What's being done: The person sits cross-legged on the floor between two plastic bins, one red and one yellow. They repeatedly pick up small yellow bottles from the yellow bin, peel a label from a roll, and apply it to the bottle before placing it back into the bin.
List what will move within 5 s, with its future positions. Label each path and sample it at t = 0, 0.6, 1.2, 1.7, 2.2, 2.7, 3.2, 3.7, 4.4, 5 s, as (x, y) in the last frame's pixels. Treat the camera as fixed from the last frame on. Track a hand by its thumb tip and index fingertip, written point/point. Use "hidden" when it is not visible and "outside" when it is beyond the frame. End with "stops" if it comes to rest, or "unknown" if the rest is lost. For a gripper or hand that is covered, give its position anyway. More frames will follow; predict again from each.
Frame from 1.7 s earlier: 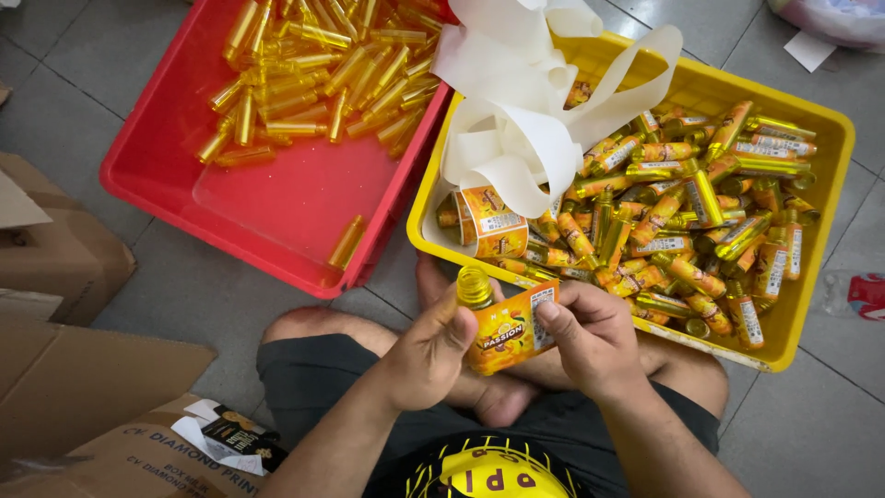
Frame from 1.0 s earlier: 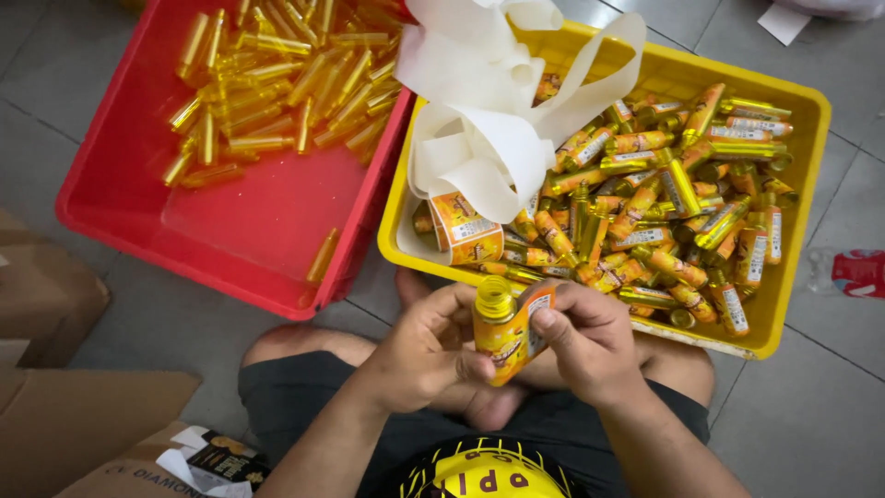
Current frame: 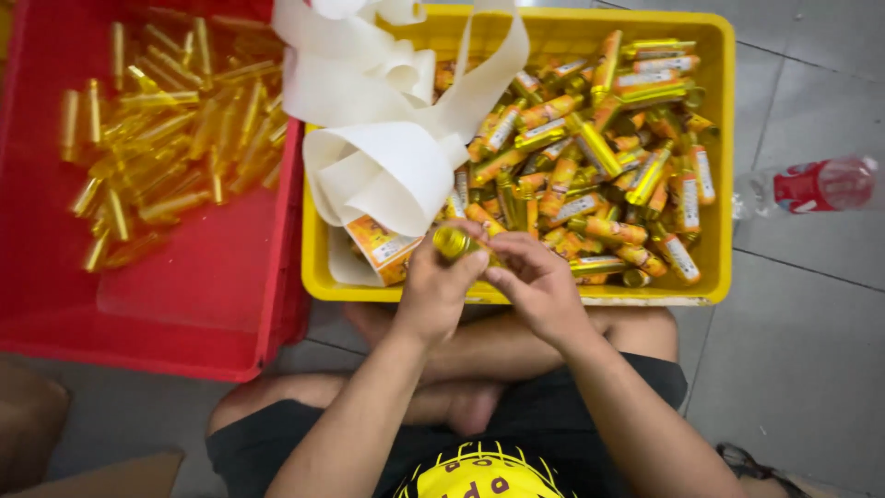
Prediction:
small yellow bottle: (465, 253) (550, 213) (521, 201) stops
orange Passion label: (477, 260) (550, 213) (515, 206) stops
label roll with trailing white backing strip: (384, 239) (392, 241) (369, 223) (375, 208) (373, 219) (380, 224) (383, 223) (380, 222) (380, 229) (382, 236)
orange Passion label: hidden hidden (373, 236) (375, 214) (391, 224) (407, 231) (411, 237) (414, 240) (409, 238) (486, 216)
left hand: (485, 254)/(477, 232) (423, 243)/(372, 213) (366, 255)/(319, 239) (381, 255)/(327, 213) (385, 268)/(367, 221) (402, 264)/(379, 235) (400, 262)/(390, 252) (401, 265)/(395, 254) (402, 278)/(407, 271) (401, 281)/(401, 259)
right hand: (483, 275)/(485, 245) (553, 218)/(585, 190) (396, 254)/(406, 212) (389, 237)/(384, 232) (387, 265)/(389, 254) (410, 249)/(404, 247) (407, 253)/(402, 254) (413, 254)/(404, 249) (406, 272)/(400, 257) (501, 220)/(493, 205)

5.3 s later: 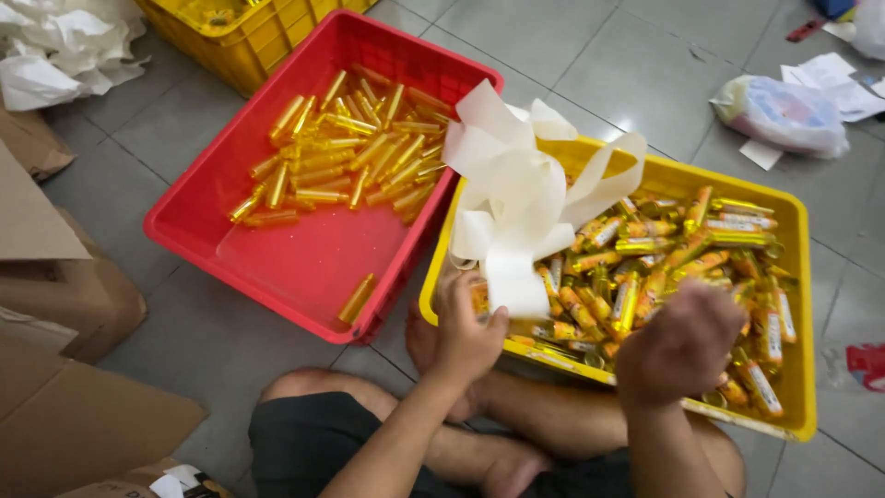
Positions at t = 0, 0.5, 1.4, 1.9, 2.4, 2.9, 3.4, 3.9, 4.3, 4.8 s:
label roll with trailing white backing strip: (491, 288) (479, 275) stops
small yellow bottle: (357, 299) (357, 299) (367, 310) (359, 211) (521, 271) (530, 255) (493, 273) (494, 281) (503, 284) (512, 291)
orange Passion label: (546, 280) (386, 278) (431, 246) (539, 263) (597, 282) (603, 287) (556, 290) (542, 304) stops
left hand: (501, 312)/(479, 275) (373, 286)/(346, 250) (368, 309)/(361, 297) (374, 224)/(349, 204) (520, 273)/(524, 255) (532, 266)/(527, 236) (488, 280)/(485, 245) (483, 292)/(486, 256) (491, 294)/(494, 255) (493, 303)/(502, 264)
right hand: (678, 302)/(668, 308) (418, 321)/(431, 252) (447, 248)/(444, 255) (558, 271)/(554, 276) (611, 279)/(606, 289) (625, 281)/(615, 292) (574, 279)/(571, 292) (560, 291)/(556, 298) stops

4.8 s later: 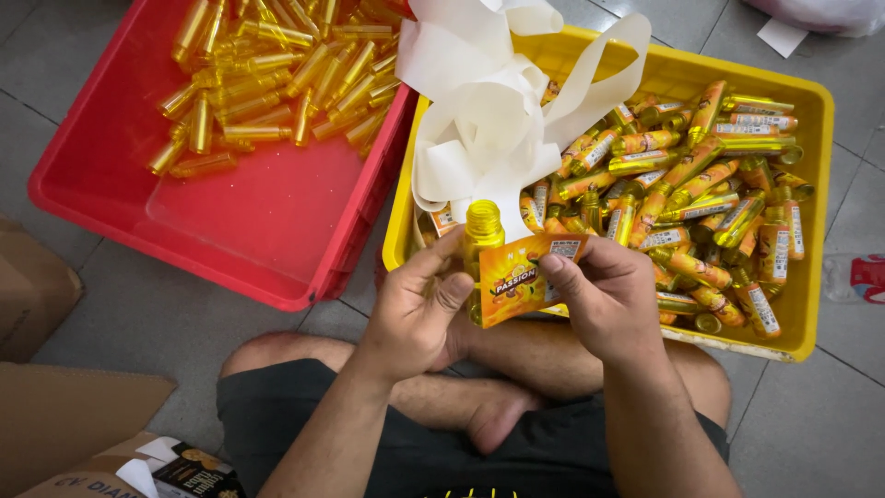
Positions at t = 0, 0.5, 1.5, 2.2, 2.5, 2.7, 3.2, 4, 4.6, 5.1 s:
label roll with trailing white backing strip: (442, 221) (442, 221) (442, 221) (442, 221) (442, 221) (442, 221) (442, 221) (490, 228) (489, 236) (512, 226)
small yellow bottle: (484, 261) (496, 294) (501, 321) (524, 353) (516, 317) (506, 312) (524, 243) (666, 133) stops
orange Passion label: (530, 277) (531, 308) (533, 335) (531, 363) (524, 324) (511, 318) (581, 233) (665, 130) stops
left hand: (459, 283)/(468, 230) (466, 306)/(497, 243) (537, 376)/(552, 312) (537, 409)/(552, 331) (522, 356)/(535, 297) (543, 352)/(545, 294) (533, 284)/(502, 229) (498, 260)/(483, 257) (491, 260)/(481, 254) (506, 242)/(494, 249)
right hand: (547, 262)/(545, 267) (577, 291)/(556, 282) (583, 315)/(575, 331) (577, 339)/(566, 348) (549, 327)/(554, 316) (541, 337)/(551, 294) (567, 281)/(570, 269) (546, 272)/(564, 227) (548, 271)/(558, 227) (558, 231)/(583, 196)

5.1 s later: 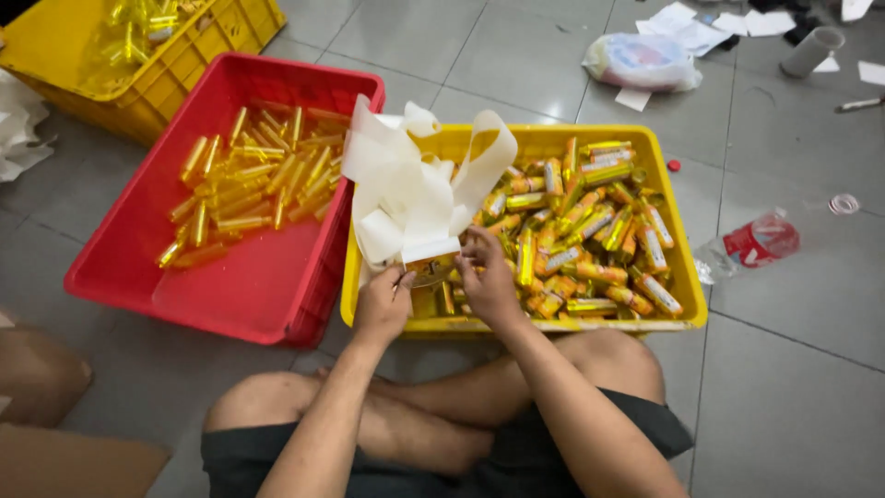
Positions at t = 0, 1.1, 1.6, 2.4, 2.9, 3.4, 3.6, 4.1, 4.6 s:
label roll with trailing white backing strip: (426, 266) (409, 263) (403, 269) (365, 268) stops
orange Passion label: (433, 267) (418, 230) (405, 249) (408, 253) (305, 248) (195, 236) (227, 245) (386, 245) (447, 267)
small yellow bottle with orange label: hidden hidden hidden hidden (261, 326) (261, 326) (261, 326) (260, 257) (391, 260)
left hand: (414, 274)/(410, 283) (402, 264)/(392, 274) (407, 278)/(403, 286) (372, 265)/(347, 226) (272, 275)/(246, 252) (190, 285)/(184, 279) (252, 307)/(246, 302) (264, 269)/(260, 260) (383, 259)/(392, 237)
right hand: (458, 261)/(471, 230) (437, 252)/(449, 225) (405, 268)/(403, 261) (413, 284)/(440, 263) (325, 247)/(323, 258) (200, 241)/(208, 254) (235, 253)/(245, 263) (404, 253)/(406, 263) (452, 254)/(455, 269)

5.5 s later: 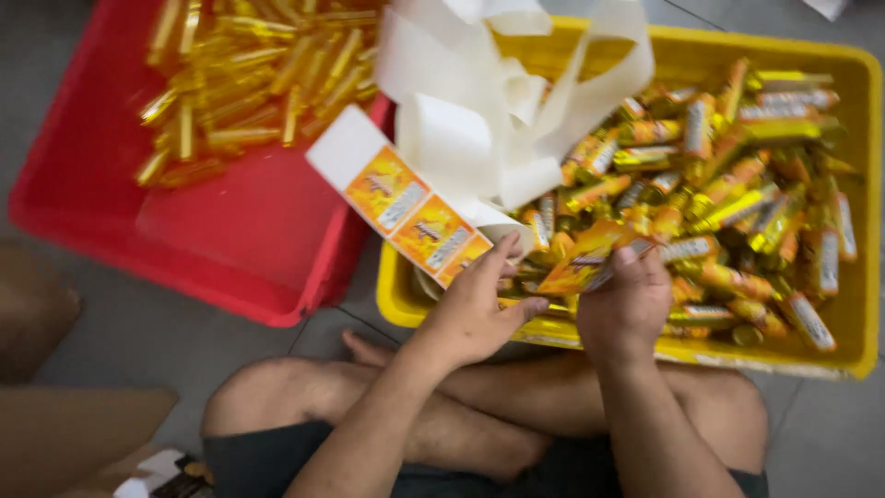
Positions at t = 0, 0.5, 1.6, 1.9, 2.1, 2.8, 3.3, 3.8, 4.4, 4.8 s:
orange Passion label: (595, 259) (330, 288) (517, 279) (550, 272) (567, 265) (543, 278) (530, 279) stops
small yellow bottle: hidden hidden (287, 205) (475, 244) (472, 241) (490, 258) (490, 262) (494, 263) stops
left hand: (547, 312)/(510, 238) (204, 217)/(197, 214) (320, 191)/(231, 160) (463, 256)/(474, 224) (479, 248)/(481, 227) (485, 260)/(503, 224) (485, 252)/(501, 224) (490, 255)/(502, 224) (500, 264)/(507, 229) (501, 269)/(506, 228)
right hand: (616, 246)/(620, 232) (352, 274)/(361, 300) (529, 271)/(529, 289) (565, 271)/(562, 270) (580, 256)/(576, 256) (553, 259)/(550, 270) (541, 262)/(536, 268) (535, 264)/(533, 266) (536, 265)/(534, 269) (535, 264)/(535, 277)

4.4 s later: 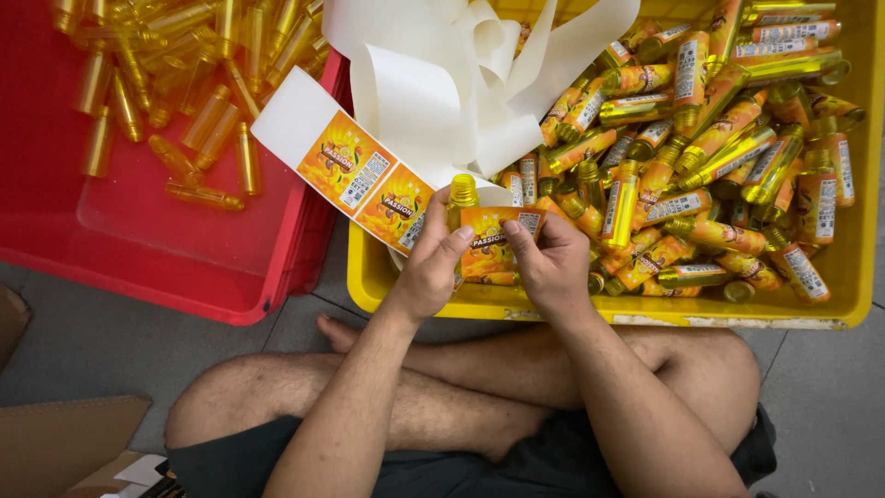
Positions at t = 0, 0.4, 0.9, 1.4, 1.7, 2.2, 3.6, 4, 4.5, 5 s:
orange Passion label: (501, 242) (501, 242) (504, 231) (489, 243) (498, 238) (499, 243) (489, 232) (478, 231) (469, 220) (508, 174)
small yellow bottle: (463, 228) (465, 228) (466, 224) (467, 236) (473, 229) (486, 233) (483, 230) (473, 228) (461, 210) (509, 168)
left hand: (467, 229)/(474, 187) (469, 234)/(472, 185) (490, 270)/(458, 183) (434, 213)/(474, 191) (483, 246)/(487, 196) (483, 259)/(486, 227) (487, 246)/(494, 212) (470, 229)/(476, 207) (448, 205)/(445, 186) (412, 199)/(362, 166)
right hand: (510, 224)/(509, 229) (509, 224)/(510, 238) (517, 212)/(510, 228) (509, 219)/(505, 236) (525, 211)/(515, 222) (528, 212)/(519, 227) (487, 236)/(510, 194) (478, 248)/(489, 205) (474, 264)/(491, 201) (536, 208)/(542, 173)

